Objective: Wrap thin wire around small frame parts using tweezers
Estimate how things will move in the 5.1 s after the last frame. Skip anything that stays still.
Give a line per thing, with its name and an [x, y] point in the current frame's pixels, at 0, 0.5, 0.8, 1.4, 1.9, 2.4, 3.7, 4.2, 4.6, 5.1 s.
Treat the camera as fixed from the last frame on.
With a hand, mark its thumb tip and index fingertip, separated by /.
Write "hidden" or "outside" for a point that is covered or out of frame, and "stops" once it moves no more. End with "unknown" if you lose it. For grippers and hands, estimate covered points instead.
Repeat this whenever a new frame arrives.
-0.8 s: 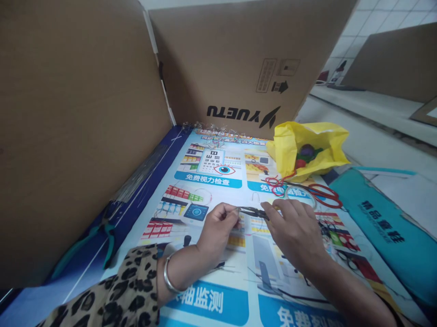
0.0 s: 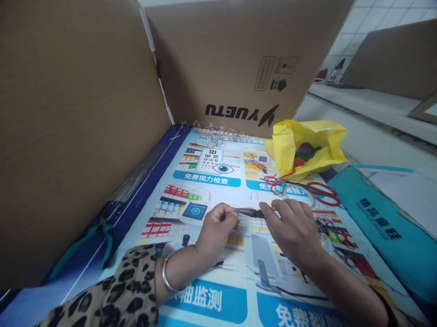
left hand: [237, 214]/[235, 220] [237, 215]/[235, 221] [235, 212]/[232, 218] [237, 214]/[236, 219] [234, 217]/[238, 220] [235, 215]/[239, 219] [232, 213]/[238, 216] [229, 209]/[234, 209] [232, 213]/[236, 215] [233, 213]/[235, 216]

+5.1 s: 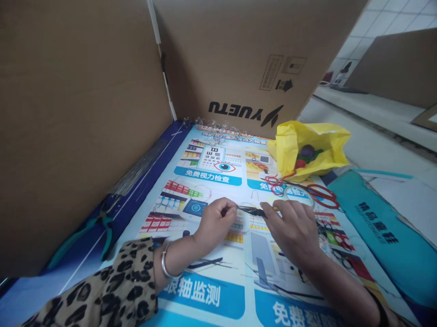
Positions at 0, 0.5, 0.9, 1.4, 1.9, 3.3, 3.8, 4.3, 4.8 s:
yellow-handled needle-nose pliers: [257, 212] [259, 213] [260, 213] [259, 215] [259, 214] [258, 220] [259, 222] [256, 219] [255, 215]
small thin wire frame: [238, 208] [240, 209] [241, 211] [241, 212] [241, 209] [240, 216] [241, 217] [240, 216] [233, 207]
left hand: [234, 211]/[236, 214] [234, 212]/[237, 217] [236, 212]/[237, 218] [236, 214]/[237, 219] [238, 209]/[239, 217] [240, 216]/[238, 224] [240, 215]/[238, 223] [240, 214]/[238, 222] [229, 201]/[230, 206]
right hand: [268, 213]/[263, 205] [269, 213]/[264, 206] [269, 214]/[264, 206] [269, 215]/[265, 209] [258, 218]/[258, 215] [263, 221]/[266, 224] [255, 227]/[260, 231] [260, 222]/[262, 223] [243, 226]/[251, 215]

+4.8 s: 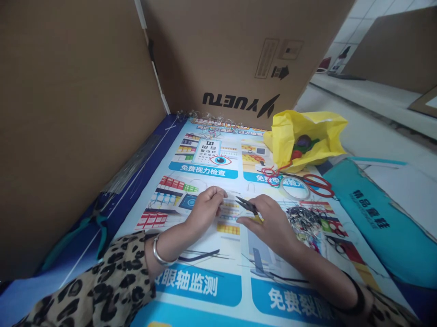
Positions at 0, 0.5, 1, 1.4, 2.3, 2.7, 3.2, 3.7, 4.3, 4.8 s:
yellow-handled needle-nose pliers: [251, 207] [253, 206] [258, 201] [259, 204] [260, 200] [258, 199] [254, 199] [258, 201] [256, 199] [256, 196]
small thin wire frame: [229, 200] [231, 200] [237, 206] [241, 210] [243, 215] [242, 215] [241, 216] [240, 216] [242, 217] [241, 213]
left hand: [224, 194]/[225, 200] [226, 196]/[227, 202] [232, 203]/[229, 209] [238, 211]/[233, 216] [240, 221]/[242, 219] [246, 220]/[239, 221] [245, 221]/[240, 227] [241, 218]/[235, 222] [245, 222]/[241, 228] [246, 218]/[239, 226]
right hand: [239, 218]/[247, 208] [243, 214]/[249, 206] [253, 208]/[247, 199] [252, 210]/[252, 212] [251, 212]/[254, 217] [250, 210]/[252, 214] [246, 209]/[247, 212] [249, 213]/[251, 216] [246, 210]/[248, 212] [244, 205]/[247, 208]

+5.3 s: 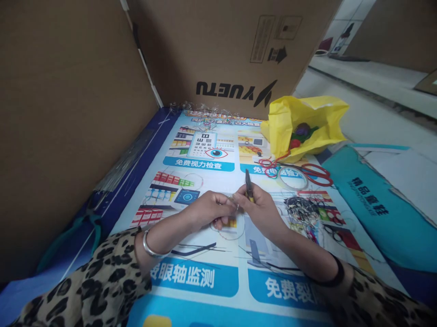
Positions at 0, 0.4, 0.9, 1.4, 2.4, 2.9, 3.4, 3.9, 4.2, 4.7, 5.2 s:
yellow-handled needle-nose pliers: [249, 187] [247, 192] [241, 196] stops
small thin wire frame: [235, 204] [225, 191] [226, 193] [225, 193] stops
left hand: [237, 210]/[235, 215] [223, 189]/[223, 192] [224, 192]/[223, 197] [223, 194]/[222, 199] [223, 196]/[222, 201] [224, 195]/[222, 200] [223, 196]/[221, 201] [222, 200]/[220, 202] [223, 200]/[221, 202] [223, 201]/[220, 202] [222, 198]/[223, 199]
right hand: [237, 194]/[238, 198] [245, 197]/[245, 190] [244, 199]/[246, 197] [245, 198]/[246, 197] [241, 203]/[245, 203] [241, 202]/[245, 202] [241, 202]/[245, 202] [242, 204]/[245, 204] [242, 205]/[245, 205] [243, 204]/[243, 204] [247, 202]/[247, 202]

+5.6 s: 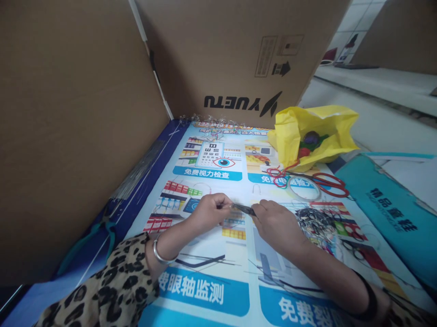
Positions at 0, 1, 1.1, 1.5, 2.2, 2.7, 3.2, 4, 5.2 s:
yellow-handled needle-nose pliers: [250, 211] [248, 217] [248, 217] [248, 217] [249, 213] [249, 214] [248, 216] [248, 219] [247, 219]
left hand: [230, 210]/[230, 212] [227, 216]/[227, 218] [227, 216]/[226, 218] [226, 217]/[227, 218] [230, 214]/[230, 215] [230, 212]/[233, 213] [230, 214]/[232, 217] [232, 217]/[230, 220] [226, 218]/[228, 221]
right hand: [256, 214]/[256, 215] [251, 220]/[252, 220] [251, 220]/[252, 220] [251, 220]/[252, 220] [249, 217]/[252, 219] [249, 217]/[252, 219] [249, 219]/[250, 220] [251, 222]/[252, 222] [250, 222]/[253, 223]

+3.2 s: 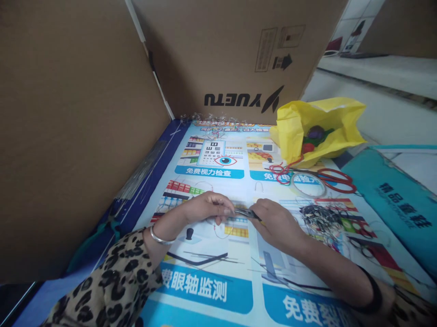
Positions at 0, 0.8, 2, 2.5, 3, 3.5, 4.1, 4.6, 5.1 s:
yellow-handled needle-nose pliers: [251, 213] [250, 217] [250, 217] [250, 215] [258, 208] [258, 209] [261, 198] [253, 195] [247, 202]
small thin wire frame: [235, 210] [233, 211] [234, 210] [234, 210] [233, 198] [233, 202] [234, 200] [238, 204] [238, 209]
left hand: [232, 212]/[234, 215] [233, 215]/[232, 218] [228, 216]/[230, 219] [231, 215]/[231, 217] [226, 189]/[230, 195] [229, 191]/[230, 202] [231, 192]/[231, 201] [235, 197]/[233, 207] [238, 206]/[234, 214]
right hand: [252, 217]/[253, 218] [253, 219]/[254, 220] [253, 220]/[256, 221] [251, 219]/[256, 221] [256, 213]/[264, 220] [258, 216]/[264, 220] [256, 206]/[259, 212] [248, 203]/[248, 205] [245, 208]/[246, 214]

